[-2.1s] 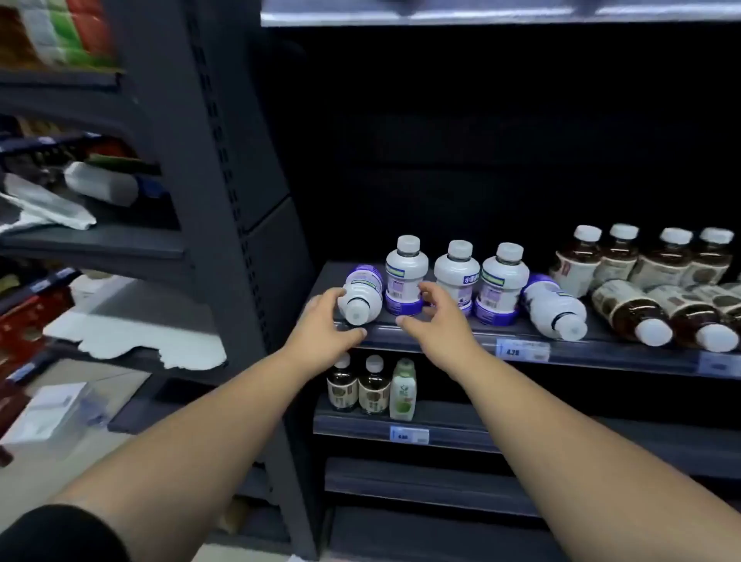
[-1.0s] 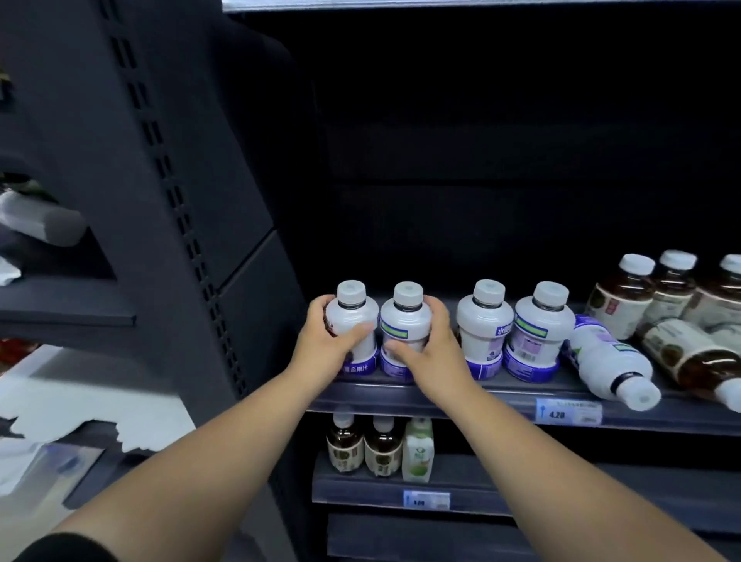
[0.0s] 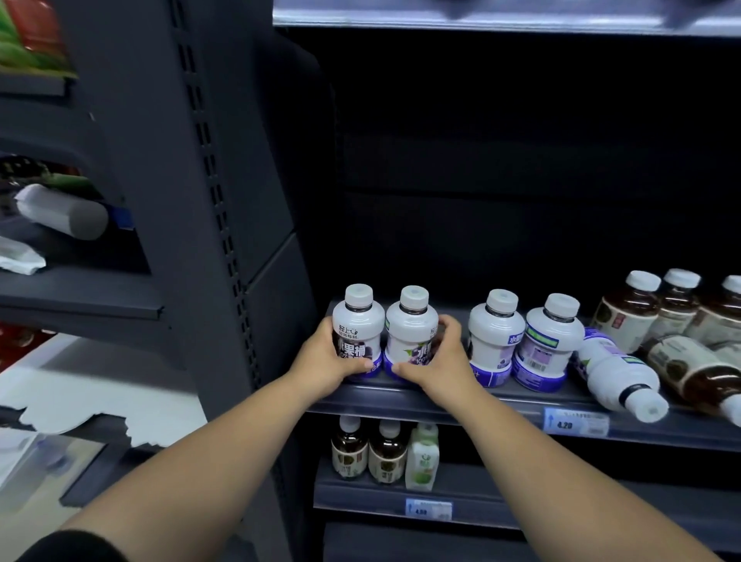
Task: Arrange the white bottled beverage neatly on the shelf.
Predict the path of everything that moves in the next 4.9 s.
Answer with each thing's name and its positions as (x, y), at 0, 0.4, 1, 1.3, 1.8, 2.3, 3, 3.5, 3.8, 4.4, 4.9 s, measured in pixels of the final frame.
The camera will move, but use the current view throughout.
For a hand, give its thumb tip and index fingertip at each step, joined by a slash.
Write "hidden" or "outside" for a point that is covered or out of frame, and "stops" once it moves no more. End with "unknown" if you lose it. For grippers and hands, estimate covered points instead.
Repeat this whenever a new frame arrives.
white bottle with purple base: (494, 337) (494, 337) (494, 337) (494, 337) (494, 337) (497, 342) (454, 341) stops
white bottle with purple base: (549, 342) (549, 342) (549, 342) (549, 342) (549, 342) (548, 345) (501, 344) (500, 344) (502, 343) (509, 345) (508, 346)
left hand: (372, 366)/(350, 323) (370, 366)/(350, 327) (358, 364)/(333, 316) (404, 326)/(371, 265) (532, 318)/(512, 283) (516, 341)/(512, 301) (472, 322)/(463, 296) (465, 326)/(455, 304) (464, 327)/(456, 304) (533, 333)/(515, 294) (536, 341)/(513, 292)
right hand: (393, 372)/(430, 317) (398, 374)/(423, 321) (380, 375)/(407, 330) (417, 346)/(444, 293) (555, 323)/(554, 278) (549, 343)/(542, 290) (497, 331)/(503, 295) (505, 338)/(497, 299) (499, 337)/(498, 302) (607, 406)/(654, 361) (590, 380)/(620, 349)

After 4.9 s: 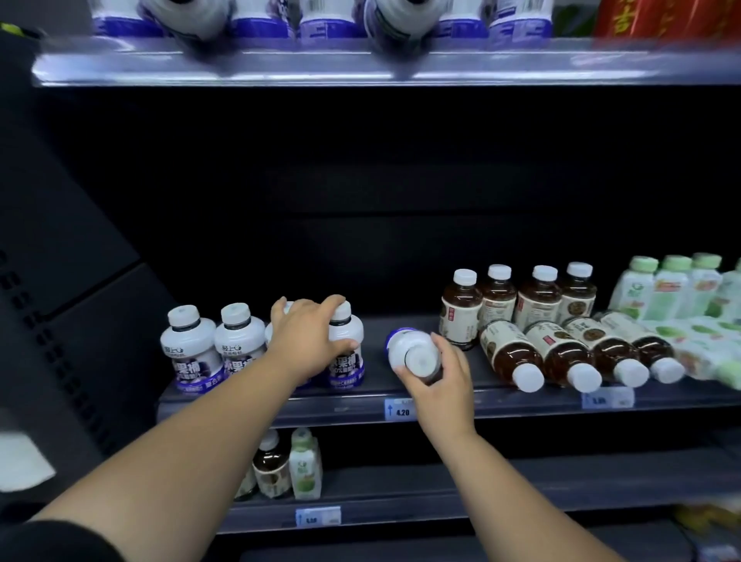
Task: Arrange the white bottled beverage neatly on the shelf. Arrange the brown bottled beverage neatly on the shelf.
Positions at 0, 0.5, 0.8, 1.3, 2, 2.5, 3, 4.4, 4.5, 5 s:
white bottle with purple base: (344, 346) (343, 346) (342, 346) (346, 347) (335, 330) stops
white bottle with purple base: (413, 353) (386, 344) (387, 344) (387, 343) (408, 338) stops
brown bottle with white cap: (461, 309) (461, 309) (461, 309) (461, 309) (461, 309) (461, 309) (461, 310) (485, 293) stops
brown bottle with white cap: (496, 298) (496, 298) (496, 298) (496, 298) (496, 298) (496, 298) (502, 297) (541, 287) stops
brown bottle with white cap: (512, 353) (512, 353) (512, 353) (512, 353) (512, 353) (512, 353) (512, 353) (487, 340) (471, 339) (466, 340)
brown bottle with white cap: (563, 355) (563, 355) (563, 355) (563, 355) (563, 355) (563, 355) (563, 355) (542, 337) (532, 337) (513, 338)
left hand: (357, 338)/(341, 298) (350, 337)/(342, 297) (349, 338)/(341, 298) (353, 335)/(345, 293) (472, 353)/(474, 303) (510, 325)/(493, 296) (476, 293)/(472, 261) (499, 309)/(486, 299) (486, 303)/(476, 295) (482, 300)/(486, 298)
right hand: (399, 368)/(424, 338) (382, 328)/(384, 312) (385, 329)/(383, 313) (384, 324)/(387, 306) (506, 337)/(512, 314) (547, 316)/(543, 293) (504, 283)/(503, 255) (548, 317)/(547, 301) (539, 309)/(537, 297) (514, 301)/(503, 289)

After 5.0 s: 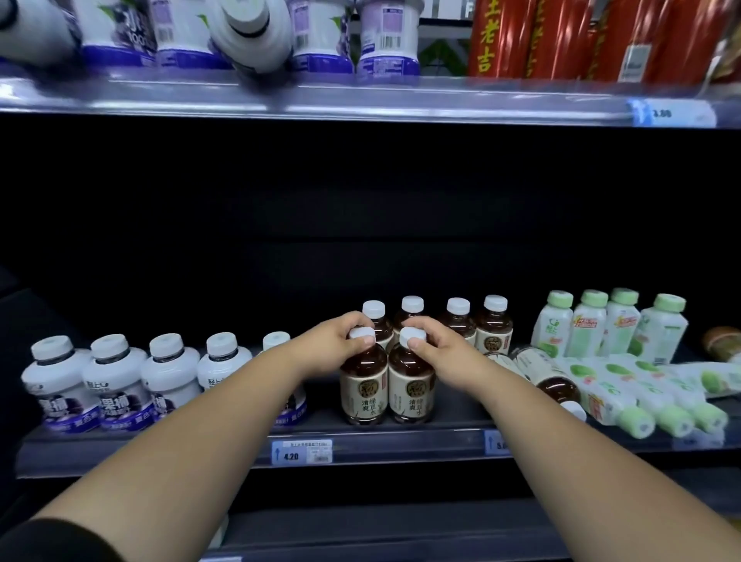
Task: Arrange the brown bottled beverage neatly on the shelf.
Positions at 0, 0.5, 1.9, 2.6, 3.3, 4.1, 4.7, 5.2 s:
brown bottle with white cap: (375, 324) (376, 327) (365, 328) (369, 330) (370, 331) (356, 333) (353, 331) (345, 321)
brown bottle with white cap: (411, 316) (411, 316) (402, 320) (408, 321) (410, 319) (396, 319) (387, 319) (421, 331)
brown bottle with white cap: (364, 378) (364, 377) (364, 377) (364, 377) (364, 377) (347, 377) (342, 376) (398, 374)
brown bottle with white cap: (411, 377) (412, 375) (412, 375) (412, 375) (412, 375) (393, 374) (393, 374) (411, 371)
left hand: (373, 337)/(377, 335) (374, 309)/(373, 301) (371, 306)/(376, 297) (374, 317)/(378, 308) (382, 309)/(380, 301) (382, 327)/(373, 307) (388, 329)/(374, 309) (466, 320)/(460, 282)
right hand: (407, 338)/(399, 325) (410, 311)/(406, 302) (397, 305)/(396, 293) (399, 311)/(402, 307) (415, 297)/(414, 293) (400, 322)/(410, 311) (367, 357)/(399, 300) (484, 334)/(492, 294)

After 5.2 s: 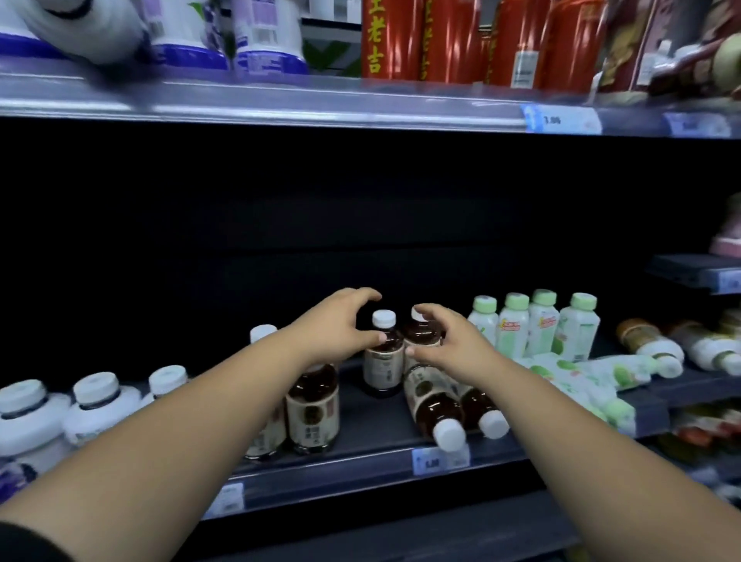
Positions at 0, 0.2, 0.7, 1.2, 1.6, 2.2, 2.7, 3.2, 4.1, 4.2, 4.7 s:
brown bottle with white cap: (383, 352) (383, 352) (386, 353) (364, 357) (365, 360) (374, 346) (374, 346) (374, 346) (374, 346) (374, 346) (366, 341)
brown bottle with white cap: (420, 336) (420, 336) (423, 340) (406, 345) (404, 347) (405, 337) stops
brown bottle with white cap: (433, 403) (433, 403) (433, 403) (433, 403) (433, 403) (435, 400) (428, 399) (378, 406) (367, 397) (369, 396) (372, 374)
brown bottle with white cap: (477, 407) (477, 407) (477, 407) (477, 407) (477, 407) (478, 391) (468, 390) (448, 396) (415, 390) (415, 389) (425, 386)
left hand: (384, 337)/(379, 295) (396, 331)/(390, 300) (390, 328)/(392, 311) (362, 331)/(370, 312) (368, 335)/(376, 308) (468, 412)/(439, 392) (452, 420)/(432, 425) (381, 383)/(379, 362) (366, 364)/(378, 344) (371, 366)/(377, 340) (372, 333)/(374, 311)
right hand: (405, 349)/(414, 306) (436, 330)/(435, 297) (417, 320)/(416, 301) (403, 321)/(397, 308) (401, 327)/(393, 306) (492, 422)/(501, 390) (475, 411)/(491, 416) (470, 373)/(473, 362) (412, 360)/(404, 341) (411, 345)/(404, 335) (394, 316)/(388, 305)

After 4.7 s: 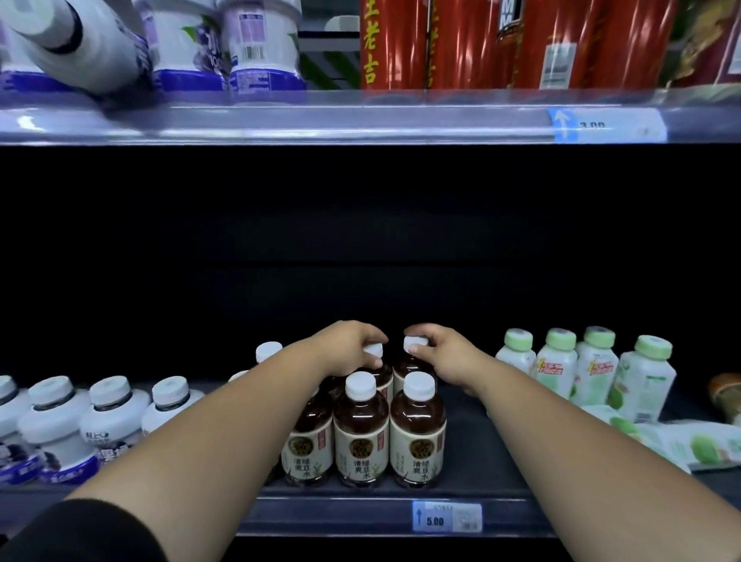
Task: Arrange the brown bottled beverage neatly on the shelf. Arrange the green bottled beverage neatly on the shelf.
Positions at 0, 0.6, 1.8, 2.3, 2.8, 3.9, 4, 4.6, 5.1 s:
brown bottle with white cap: (413, 364) (414, 370) (463, 382) stops
pale bottle with green cap: (516, 352) (516, 352) (516, 352) (516, 352) (521, 373) (493, 382) (503, 375) stops
pale bottle with green cap: (555, 363) (555, 363) (555, 363) (555, 363) (555, 371) (521, 375) (527, 370) stops
pale bottle with green cap: (562, 465) (562, 465) (562, 465) (562, 465) (562, 465) (562, 465) (562, 465) (564, 461) (552, 454)
pale bottle with green cap: (610, 466) (610, 466) (610, 466) (610, 466) (610, 466) (610, 466) (610, 466) (609, 461) (586, 452)
left hand: (379, 362)/(386, 337) (377, 363)/(385, 337) (581, 410)/(576, 364) (532, 388)/(519, 353) (520, 342)/(528, 314) (503, 350)/(491, 316) (523, 353)/(510, 316) (601, 476)/(570, 466) (610, 489)/(584, 497)
right hand: (407, 345)/(402, 330) (409, 353)/(403, 342) (674, 432)/(671, 400) (604, 398)/(594, 372) (583, 339)/(558, 313) (521, 351)/(516, 318) (535, 357)/(532, 319) (688, 517)/(699, 494) (632, 490)/(630, 501)

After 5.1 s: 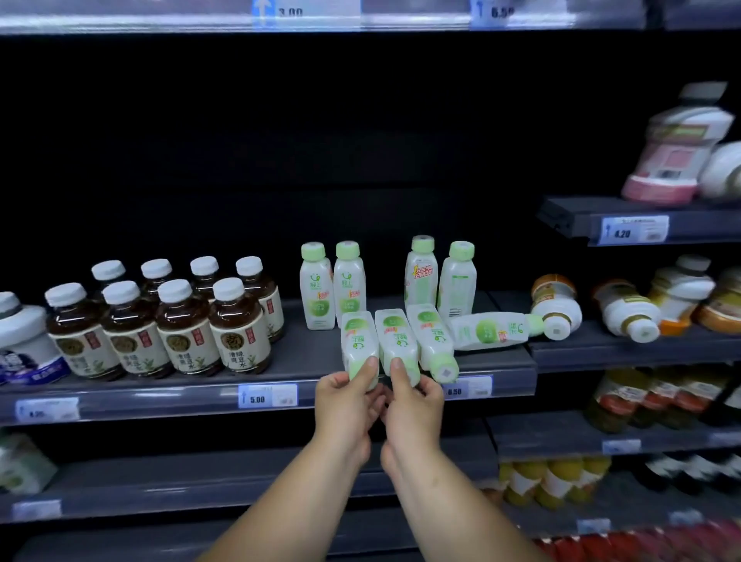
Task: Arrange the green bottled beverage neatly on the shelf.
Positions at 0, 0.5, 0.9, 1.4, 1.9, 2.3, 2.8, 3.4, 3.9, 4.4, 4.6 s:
pale bottle with green cap: (316, 286) (316, 286) (316, 286) (316, 286) (316, 286) (313, 268) (306, 272) (297, 272) (297, 272) hidden hidden
pale bottle with green cap: (348, 282) (348, 282) (348, 282) (348, 282) (348, 282) (341, 263) (332, 266) (320, 256) stops
pale bottle with green cap: (359, 343) (325, 344) (308, 329) (306, 331) (305, 329) (307, 336) (307, 336) (307, 336) (307, 336) (307, 336) hidden
pale bottle with green cap: (397, 342) (382, 346) (364, 325) (347, 328) (343, 326) (343, 334) stops
left hand: (376, 361)/(365, 371) (324, 362)/(301, 358) (296, 294)/(296, 271) (297, 293)/(314, 274) (297, 294)/(309, 274) (314, 249)/(316, 231) (313, 260)/(318, 254) (321, 239)/(326, 223) (443, 259)/(447, 240) (428, 248)/(431, 233) (426, 246)/(436, 233)
right hand: (393, 361)/(398, 370) (363, 370)/(388, 368) (363, 300)/(371, 274) (335, 290)/(323, 271) (331, 287)/(318, 272) (341, 242)/(345, 228) (337, 254)/(334, 251) (358, 253)/(354, 244) (479, 278)/(477, 270) (466, 258)/(461, 230) (459, 257)/(449, 235)

